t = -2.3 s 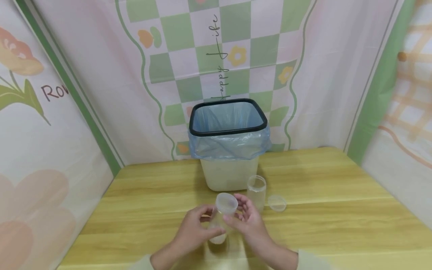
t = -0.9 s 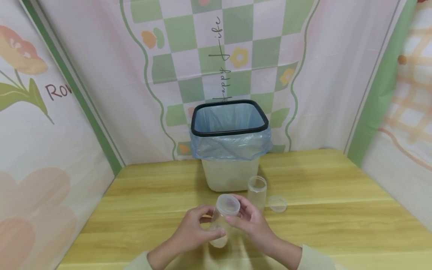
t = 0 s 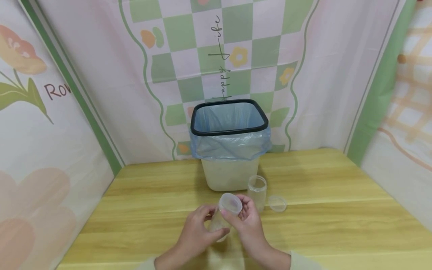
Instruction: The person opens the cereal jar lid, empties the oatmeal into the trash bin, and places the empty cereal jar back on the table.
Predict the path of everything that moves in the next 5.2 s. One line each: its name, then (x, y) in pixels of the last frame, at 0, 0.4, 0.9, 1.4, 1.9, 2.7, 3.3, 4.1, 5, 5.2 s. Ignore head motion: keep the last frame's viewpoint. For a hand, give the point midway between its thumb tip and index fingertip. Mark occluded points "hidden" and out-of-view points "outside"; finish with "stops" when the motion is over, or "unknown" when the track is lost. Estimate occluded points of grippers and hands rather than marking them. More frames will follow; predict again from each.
round translucent jar lid: (230, 204) (230, 205) (236, 198) (246, 192) (260, 189) (269, 190) (268, 198) (273, 211) (271, 218) (270, 218)
right hand: (238, 204) (237, 204) (243, 198) (254, 191) (267, 187) (276, 188) (273, 197) (277, 211) (277, 220) (276, 220)

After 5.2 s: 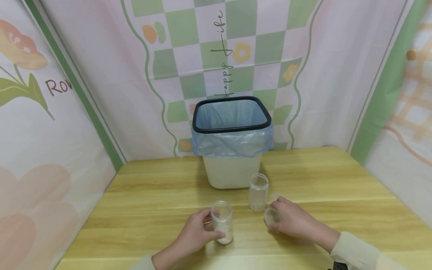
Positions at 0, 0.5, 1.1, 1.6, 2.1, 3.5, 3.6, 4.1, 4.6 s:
clear plastic cereal jar: (223, 223) (223, 223) (223, 223) (223, 223) (223, 223) (232, 219) stops
left hand: (232, 224) (232, 224) (231, 221) (232, 215) stops
right hand: (278, 219) (276, 221) (276, 218) (270, 223) (262, 228) (244, 220) stops

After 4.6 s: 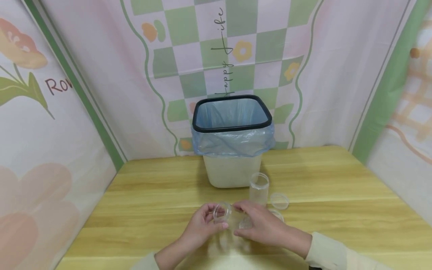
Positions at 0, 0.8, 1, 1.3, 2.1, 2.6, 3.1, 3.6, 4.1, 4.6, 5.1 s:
clear plastic cereal jar: (234, 219) (238, 216) (240, 215) (242, 213) (255, 209) (266, 198) (275, 177) (286, 132) (276, 98) (256, 90) (250, 93)
left hand: (233, 216) (216, 186) (212, 174) (208, 157) (214, 125) (218, 121) (219, 123) (219, 125) unknown
right hand: (242, 219) (247, 218) (248, 218) (250, 216) (261, 212) (273, 202) (284, 180) (296, 139) (287, 102) (270, 92) (262, 94)

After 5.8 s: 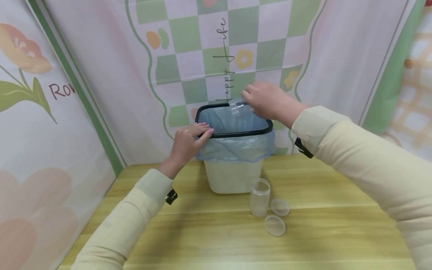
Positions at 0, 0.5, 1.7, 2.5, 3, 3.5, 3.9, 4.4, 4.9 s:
clear plastic cereal jar: (248, 104) (246, 107) (247, 107) (246, 106) (245, 105) (244, 104) (242, 103) (239, 103) (238, 103)
right hand: (259, 102) (256, 103) (254, 108) (252, 106) (248, 107) (245, 108) stops

